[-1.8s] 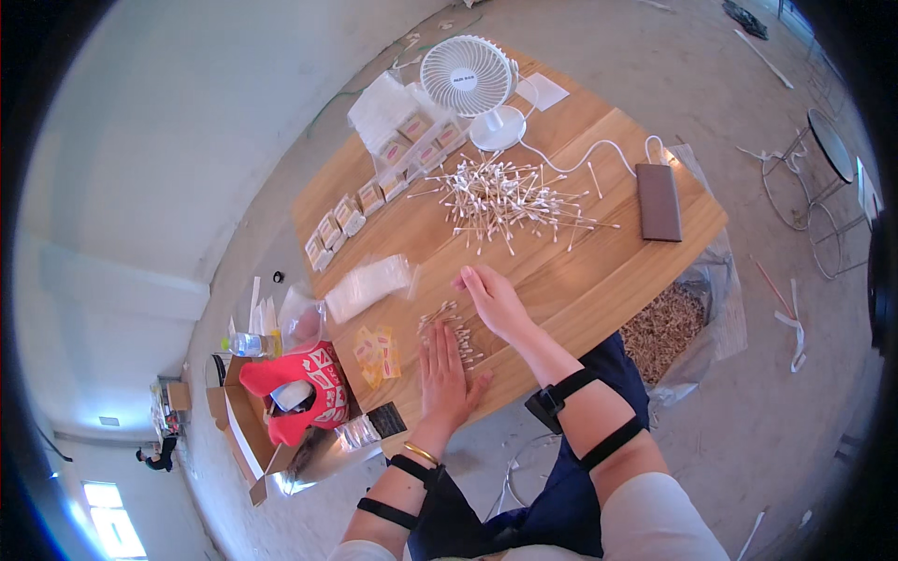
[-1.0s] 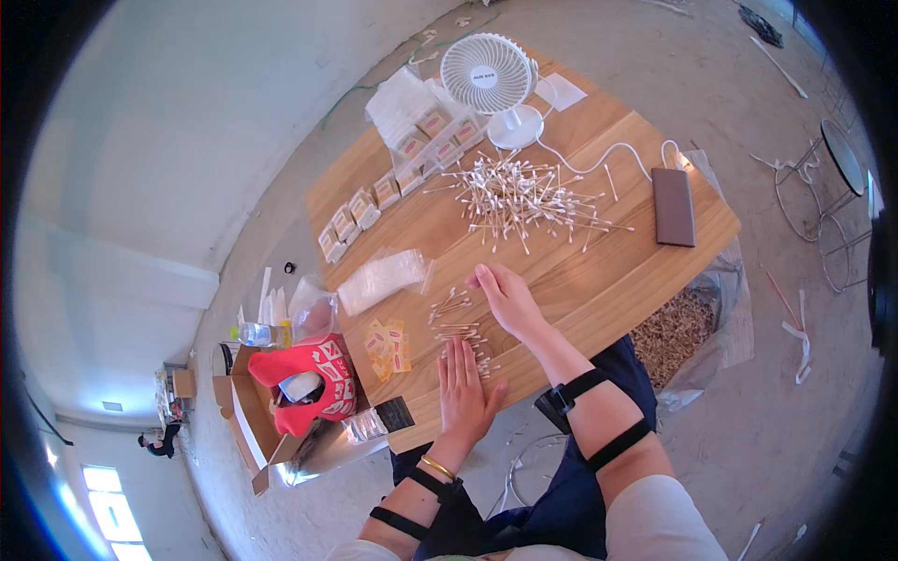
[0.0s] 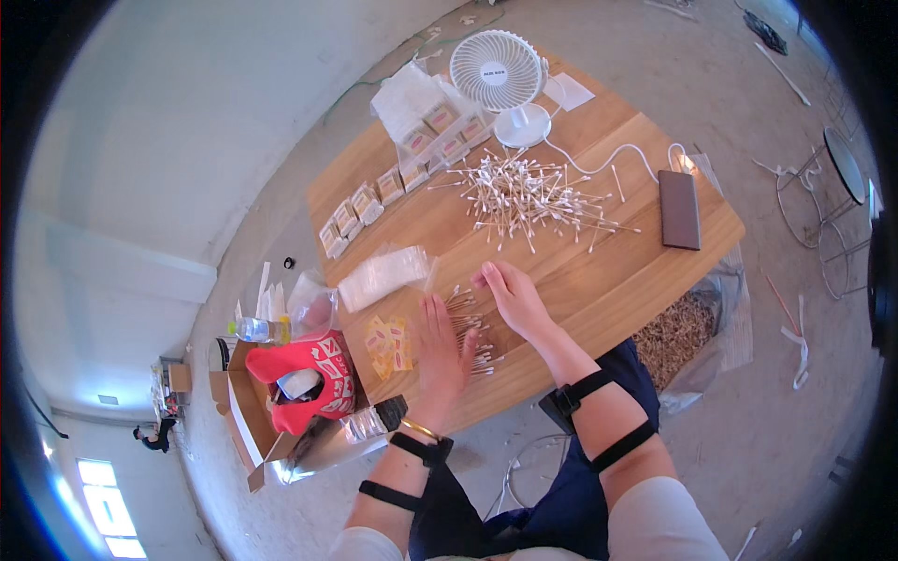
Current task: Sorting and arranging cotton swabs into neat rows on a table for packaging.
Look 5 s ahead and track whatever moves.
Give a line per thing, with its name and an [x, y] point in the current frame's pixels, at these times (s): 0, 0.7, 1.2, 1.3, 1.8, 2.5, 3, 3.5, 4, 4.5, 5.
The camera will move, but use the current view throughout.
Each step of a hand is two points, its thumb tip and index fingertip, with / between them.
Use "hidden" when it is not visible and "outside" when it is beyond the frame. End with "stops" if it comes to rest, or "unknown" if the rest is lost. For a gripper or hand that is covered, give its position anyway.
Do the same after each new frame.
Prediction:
left hand: [474, 332]/[436, 299] [451, 316]/[441, 312] [442, 303]/[438, 289] [457, 324]/[445, 293] [483, 336]/[450, 297] [465, 321]/[429, 294] [438, 341]/[420, 305] [455, 384]/[439, 337] [515, 378]/[475, 337] [456, 391]/[447, 378] [476, 393]/[461, 379]
right hand: [484, 266]/[479, 281] [487, 263]/[481, 280] [487, 265]/[480, 281] [484, 264]/[477, 281] [487, 265]/[482, 279] [463, 290]/[453, 287] [476, 290]/[460, 287] [489, 329]/[476, 317] [526, 283]/[506, 277] [513, 274]/[497, 275] [511, 269]/[493, 277]

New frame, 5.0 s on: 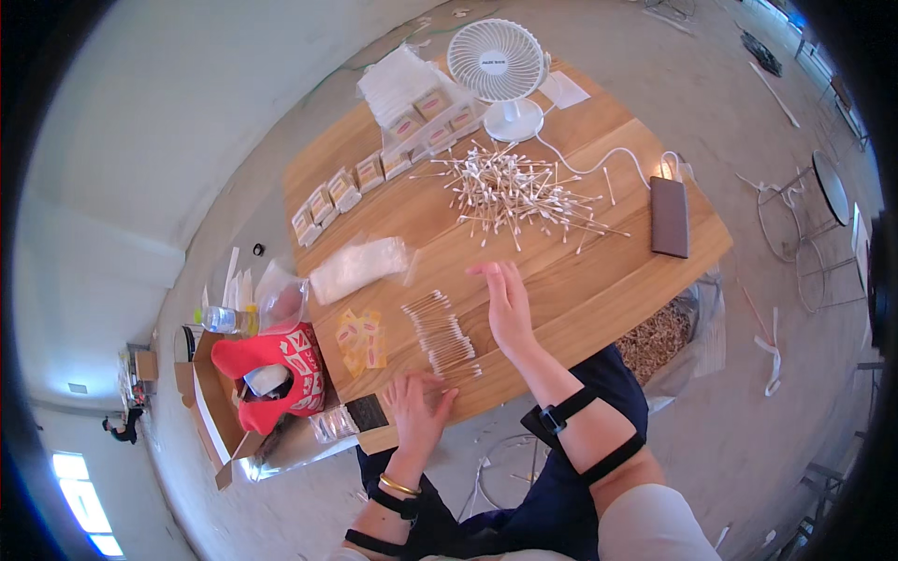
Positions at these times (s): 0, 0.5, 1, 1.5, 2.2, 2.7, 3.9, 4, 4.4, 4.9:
row of cotton swabs: [441, 335] [440, 333] [440, 329] [446, 327] [429, 333] [433, 336] [445, 336] [445, 336] [447, 337] [459, 354]
left hand: [451, 392]/[436, 378] [494, 406]/[459, 357] [484, 370]/[444, 326] [460, 334]/[425, 295] [391, 318]/[389, 285] [400, 373]/[393, 325] [465, 376]/[438, 343] [475, 378]/[443, 338] [480, 378]/[446, 334] [478, 378]/[450, 341]
right hand: [494, 265]/[474, 273] [488, 265]/[470, 276] [487, 263]/[467, 276] [487, 263]/[469, 275] [429, 299]/[419, 282] [444, 321]/[435, 296] [461, 337]/[454, 328] [462, 336]/[454, 327] [462, 337]/[458, 332] [470, 326]/[461, 322]

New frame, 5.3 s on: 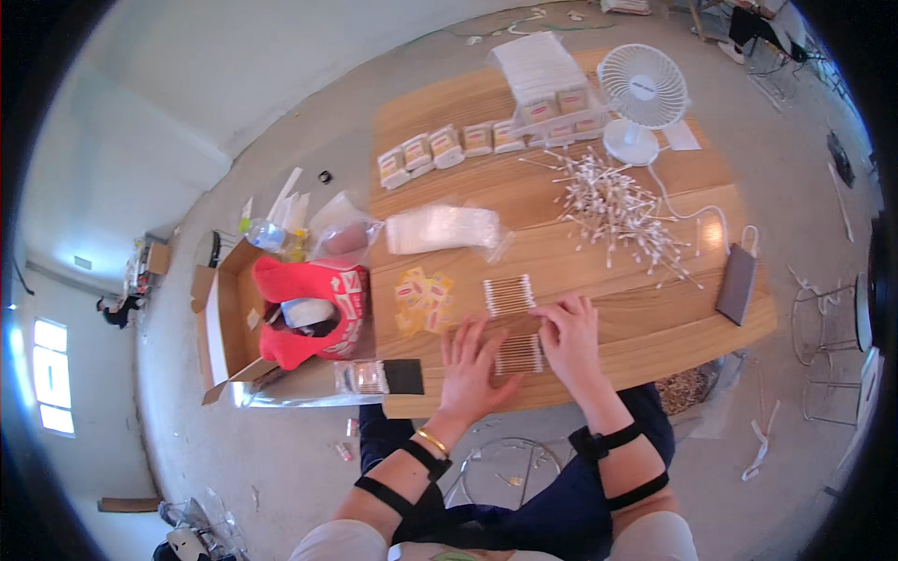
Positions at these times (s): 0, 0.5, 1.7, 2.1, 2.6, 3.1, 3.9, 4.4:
row of cotton swabs: [518, 353] [519, 355] [517, 353] [521, 351] [532, 347] [443, 361] [411, 366] hidden
clear labeled bag of cotton swabs: [361, 376] [361, 376] [361, 376] [361, 376] [361, 376] [380, 371] [395, 366] [393, 367]
left hand: [518, 374]/[506, 333] [514, 375]/[506, 343] [525, 376]/[488, 330] [532, 373]/[500, 328] [541, 373]/[516, 328] [372, 364]/[360, 351] [367, 343]/[385, 355] [358, 348]/[371, 353]
right hand: [548, 324]/[537, 313] [533, 334]/[537, 330] [522, 376]/[539, 329] [527, 371]/[539, 326] [532, 369]/[546, 321] [447, 384]/[459, 337] [406, 390]/[422, 342] [411, 387]/[414, 351]

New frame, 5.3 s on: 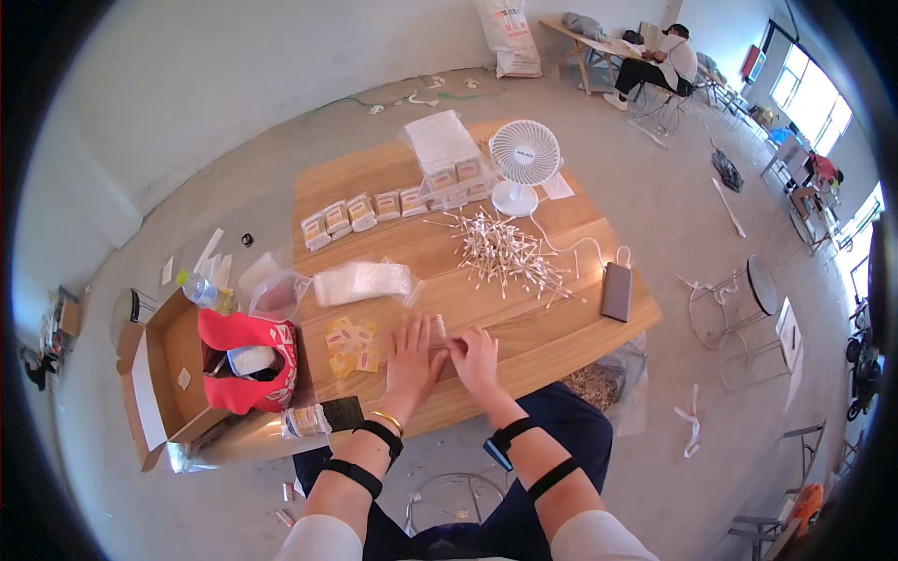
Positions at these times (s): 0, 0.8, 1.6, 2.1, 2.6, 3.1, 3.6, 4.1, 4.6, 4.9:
small batch of cotton swabs: [434, 332] [437, 345] [426, 364] stops
left hand: [445, 350]/[423, 317] [446, 362]/[428, 330] [438, 381]/[407, 345] [428, 394]/[401, 362] [426, 407]/[413, 380] [431, 401]/[411, 376] [428, 396]/[407, 373] [428, 401]/[410, 379] [430, 397]/[410, 372] [431, 395]/[409, 368]
right hand: [453, 342]/[454, 338] [498, 299]/[508, 289] [432, 383]/[438, 344] [430, 381]/[439, 341] unknown

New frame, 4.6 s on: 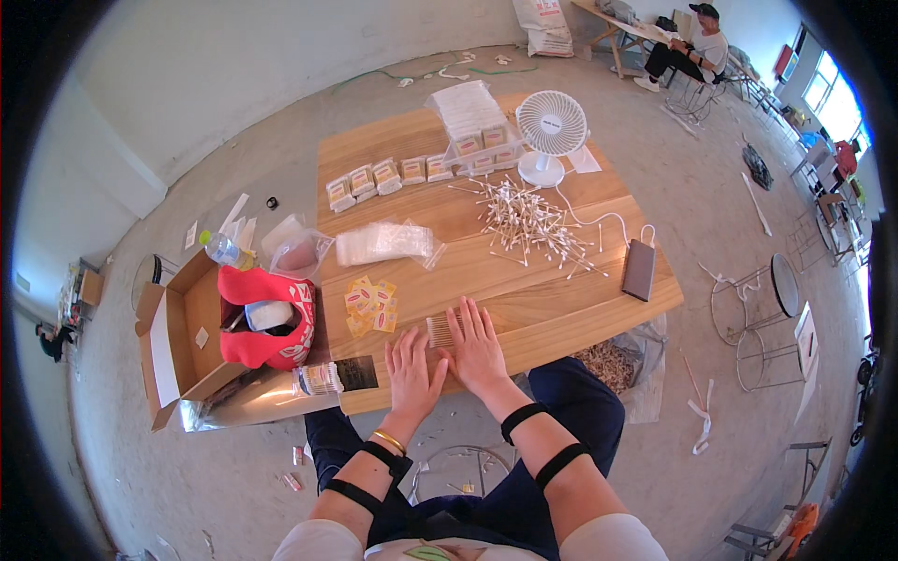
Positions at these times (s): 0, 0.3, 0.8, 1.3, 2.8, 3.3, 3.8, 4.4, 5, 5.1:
small batch of cotton swabs: [439, 331] [441, 330] [441, 331] [446, 333] [351, 374] hidden hidden hidden hidden hidden
clear labeled bag of cotton swabs: [319, 379] [319, 379] [319, 379] [319, 379] [335, 377] [333, 376] [341, 372] [323, 373] [273, 391] [271, 396]
left hand: [443, 362]/[425, 335] [445, 360]/[425, 331] [444, 355]/[423, 327] [455, 352]/[432, 318] [310, 359]/[323, 366] [316, 357]/[326, 364] [338, 366]/[338, 363] [339, 364]/[342, 363] [287, 390]/[290, 382] [280, 394]/[287, 382]
right hand: [440, 348]/[453, 308] [441, 348]/[452, 307] [440, 349]/[452, 308] [443, 347]/[450, 307] [347, 396]/[356, 349] [346, 397]/[353, 351] [362, 376]/[366, 354] [353, 387]/[340, 374] [300, 397]/[298, 391] [300, 399]/[303, 394]

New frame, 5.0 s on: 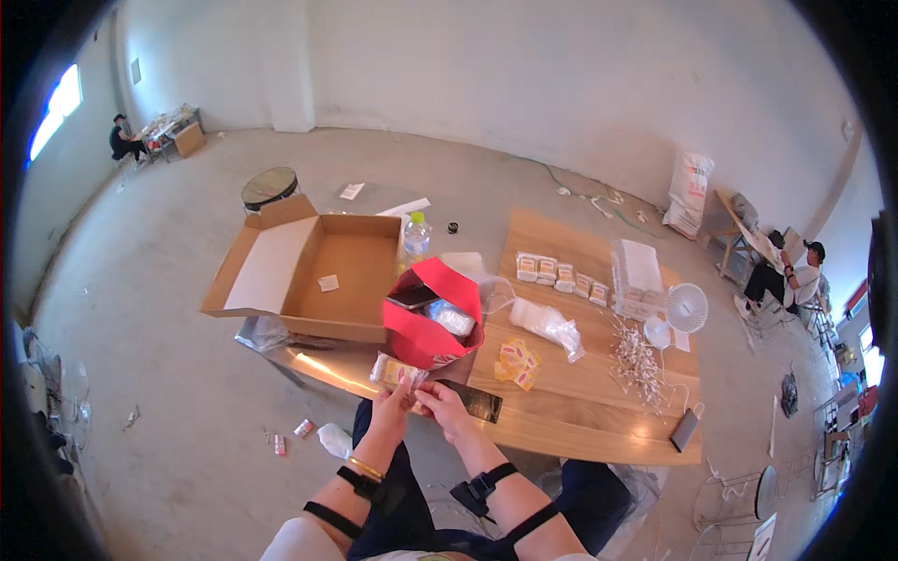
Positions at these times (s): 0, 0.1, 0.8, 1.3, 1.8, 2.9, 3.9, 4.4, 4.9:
clear labeled bag of cotton swabs: [398, 374] [408, 379] [510, 496] [514, 495] [524, 484] [559, 472] [579, 492] [576, 479] [565, 451]
left hand: [404, 381]/[405, 376] [411, 382]/[416, 376] [508, 498]/[508, 489] [517, 497]/[515, 484] [517, 481]/[517, 472] [543, 451]/[540, 437] [578, 471]/[580, 463] [578, 462]/[578, 458] [559, 432]/[555, 428]
right hand: [414, 394]/[412, 388] [426, 397]/[427, 394] [518, 498]/[512, 479] [535, 499]/[537, 485] [540, 499]/[540, 485] [591, 474]/[596, 463] [601, 477]/[598, 469] [593, 462]/[591, 457] [579, 438]/[578, 435]

